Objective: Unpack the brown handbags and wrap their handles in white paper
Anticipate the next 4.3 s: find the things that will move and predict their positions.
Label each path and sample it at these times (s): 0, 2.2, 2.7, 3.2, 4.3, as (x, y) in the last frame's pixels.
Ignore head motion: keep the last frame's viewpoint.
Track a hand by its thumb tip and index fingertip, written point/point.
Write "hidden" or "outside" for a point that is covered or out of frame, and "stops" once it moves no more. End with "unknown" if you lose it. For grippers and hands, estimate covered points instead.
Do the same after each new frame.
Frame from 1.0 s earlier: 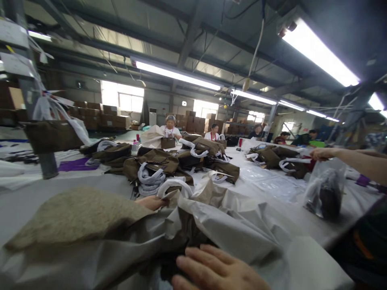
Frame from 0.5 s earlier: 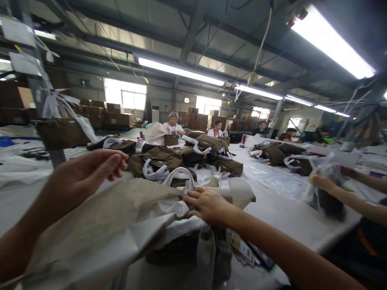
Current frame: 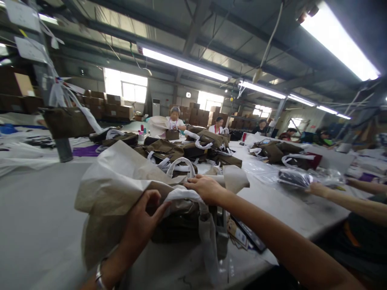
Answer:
brown handbag with white-wrapped handles: (180, 223) outside (137, 286) (153, 283) (155, 265)
large beige stuffing paper sheet: (124, 193) (139, 224) (161, 237) (179, 249) (228, 237)
left hand: (170, 199)/(162, 198) (89, 224)/(115, 195) (136, 282)/(149, 282) outside (150, 238)/(149, 222)
right hand: (189, 196)/(185, 188) (129, 270)/(131, 200) unknown

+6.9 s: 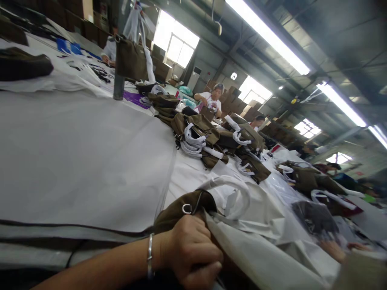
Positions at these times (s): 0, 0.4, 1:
brown handbag with white-wrapped handles: (187, 234) (219, 242) (243, 243)
left hand: (216, 272)/(211, 274) (225, 235)/(228, 239) (293, 276)/(304, 220)

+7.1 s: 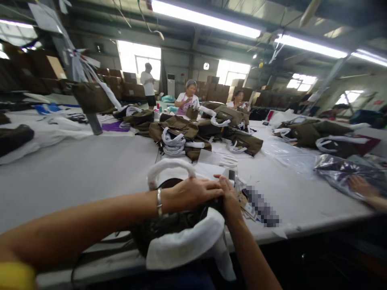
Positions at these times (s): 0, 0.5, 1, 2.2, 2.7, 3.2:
brown handbag with white-wrapped handles: (177, 226) (175, 231) (176, 224) (173, 222) (172, 221) (183, 209)
left hand: (210, 198)/(220, 198) (209, 193)/(206, 197) (161, 205)/(159, 214) (158, 189)/(170, 181) (164, 186)/(177, 183) (198, 175)/(194, 163)

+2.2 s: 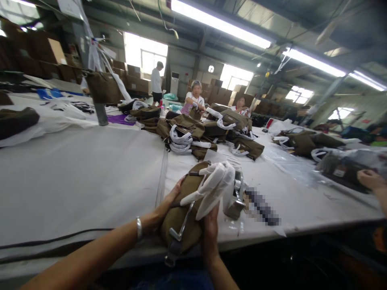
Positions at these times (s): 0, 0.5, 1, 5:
brown handbag with white-wrapped handles: (187, 213) (187, 212) (206, 199) hidden
left hand: (176, 181)/(183, 176) (184, 179)/(191, 178) (224, 169)/(214, 159) unknown
right hand: (216, 205)/(218, 192) (215, 197)/(217, 188) (204, 193)/(204, 178) (202, 186)/(200, 181)

